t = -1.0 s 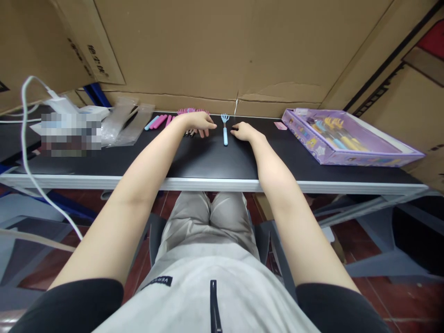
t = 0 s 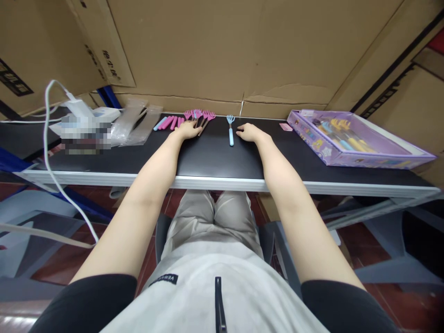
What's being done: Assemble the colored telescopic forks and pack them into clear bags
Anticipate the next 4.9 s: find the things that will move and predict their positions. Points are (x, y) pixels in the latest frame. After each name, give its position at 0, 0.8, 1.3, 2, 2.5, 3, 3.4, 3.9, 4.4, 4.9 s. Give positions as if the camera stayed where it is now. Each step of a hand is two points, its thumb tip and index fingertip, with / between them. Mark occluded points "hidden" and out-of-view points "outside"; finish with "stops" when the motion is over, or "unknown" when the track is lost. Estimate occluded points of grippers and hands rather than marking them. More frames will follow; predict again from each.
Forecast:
light blue telescopic fork: (231, 130) (231, 130) (231, 130) (237, 133) (232, 122) (226, 122) (224, 121) (223, 122) (218, 117) (223, 118)
left hand: (201, 128)/(197, 123) (201, 128)/(197, 124) (201, 128)/(197, 124) (205, 126)/(206, 126) (217, 128)/(219, 127) (212, 127)/(212, 126) (215, 125)/(217, 124) (213, 126)/(214, 126) (210, 122)/(210, 124) (214, 124)/(213, 126)
right hand: (237, 133)/(236, 129) (237, 133)/(235, 130) (235, 133)/(225, 129) (232, 134)/(227, 133) (222, 125)/(216, 124) (227, 123)/(222, 123) (221, 121)/(218, 122) (227, 122)/(224, 123) (235, 112)/(235, 108) (227, 110)/(234, 116)

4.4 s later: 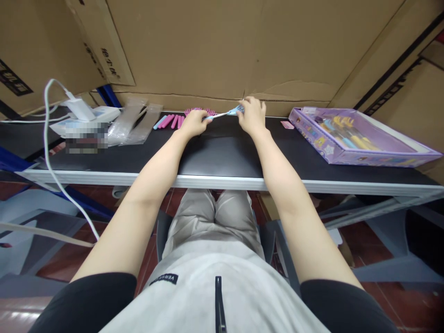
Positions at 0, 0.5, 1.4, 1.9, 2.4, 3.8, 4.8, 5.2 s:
light blue telescopic fork: (218, 116) (223, 116) (226, 117) (230, 110) (236, 107) (234, 107) (225, 112) (223, 111)
left hand: (210, 120)/(210, 122) (214, 122)/(213, 125) (218, 122)/(216, 126) (215, 117)/(215, 120) (202, 111)/(202, 113) (194, 115)/(196, 116) (215, 120)/(214, 124) (212, 119)/(211, 122)
right hand: (236, 110)/(236, 106) (227, 108)/(234, 115) (229, 107)/(235, 114) (242, 95)/(246, 107) (266, 94)/(272, 108) (273, 88)/(275, 106) (233, 87)/(238, 109) (229, 91)/(237, 110)

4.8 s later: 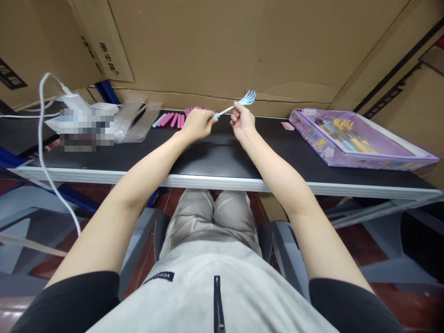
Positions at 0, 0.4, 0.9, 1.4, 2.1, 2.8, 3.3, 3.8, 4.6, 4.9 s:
light blue telescopic fork: (225, 111) (223, 110) (223, 112) (221, 113) (230, 103) (231, 106) (232, 108) (230, 109) (226, 108) (223, 110)
left hand: (215, 119)/(214, 123) (212, 118)/(211, 121) (213, 120)/(211, 123) (212, 119)/(208, 124) (193, 112)/(195, 114) (185, 112)/(183, 117) (188, 111)/(187, 118) unknown
right hand: (234, 87)/(238, 109) (230, 90)/(237, 110) (232, 90)/(236, 108) (228, 92)/(233, 109) (258, 82)/(266, 99) (280, 85)/(282, 104) (286, 94)/(287, 109) (284, 80)/(283, 110) (253, 84)/(256, 108) (230, 88)/(240, 109)

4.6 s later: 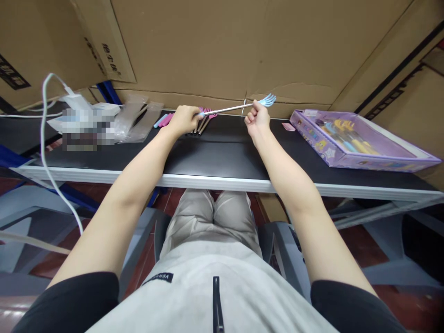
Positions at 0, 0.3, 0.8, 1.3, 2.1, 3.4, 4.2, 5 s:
light blue telescopic fork: (228, 109) (224, 111) (223, 111) (231, 104) (235, 111) (225, 111) (225, 120) (223, 124)
left hand: (200, 118)/(201, 121) (211, 119)/(210, 123) (212, 118)/(211, 123) (197, 112)/(198, 114) (186, 115)/(186, 117) (209, 121)/(207, 126) (223, 126)/(216, 134) (222, 128)/(214, 133)
right hand: (254, 85)/(257, 109) (232, 90)/(242, 110) (230, 94)/(238, 111) (265, 82)/(265, 102) (295, 92)/(290, 114) (240, 89)/(249, 110) (227, 97)/(239, 112) (224, 105)/(234, 114)

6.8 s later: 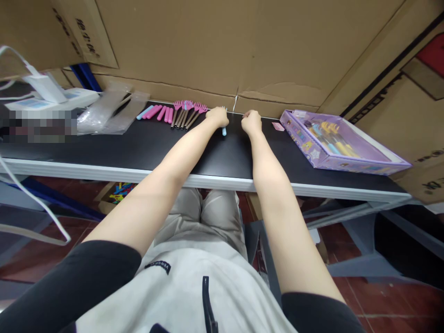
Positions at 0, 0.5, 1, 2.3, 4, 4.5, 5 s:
left hand: (222, 126)/(222, 117) (226, 122)/(225, 117) (200, 108)/(199, 109) (127, 112)/(92, 90) unknown
right hand: (244, 120)/(239, 118) (237, 120)/(235, 120) (221, 123)/(221, 119) (229, 129)/(225, 123) (210, 126)/(203, 107) (204, 127)/(191, 107) (210, 112)/(199, 111)

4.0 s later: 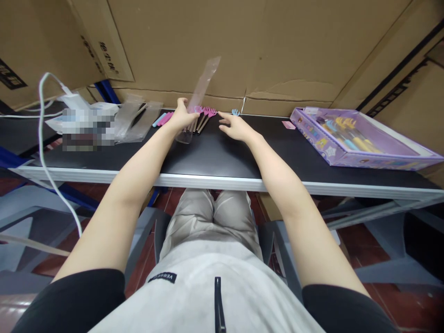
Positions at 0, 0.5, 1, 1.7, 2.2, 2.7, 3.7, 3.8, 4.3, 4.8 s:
clear plastic bag: hidden (209, 112) (216, 114) (216, 125) (207, 122) (196, 122) (195, 122) (195, 123) (195, 122) (198, 117)
right hand: (220, 129)/(213, 111) (216, 131)/(202, 112) (221, 116)/(209, 115) (218, 126)/(215, 108) (223, 118)/(223, 108) (227, 129)/(228, 118) (219, 117)/(229, 120) (218, 116)/(228, 121) (219, 124)/(227, 122) (222, 123)/(229, 120)

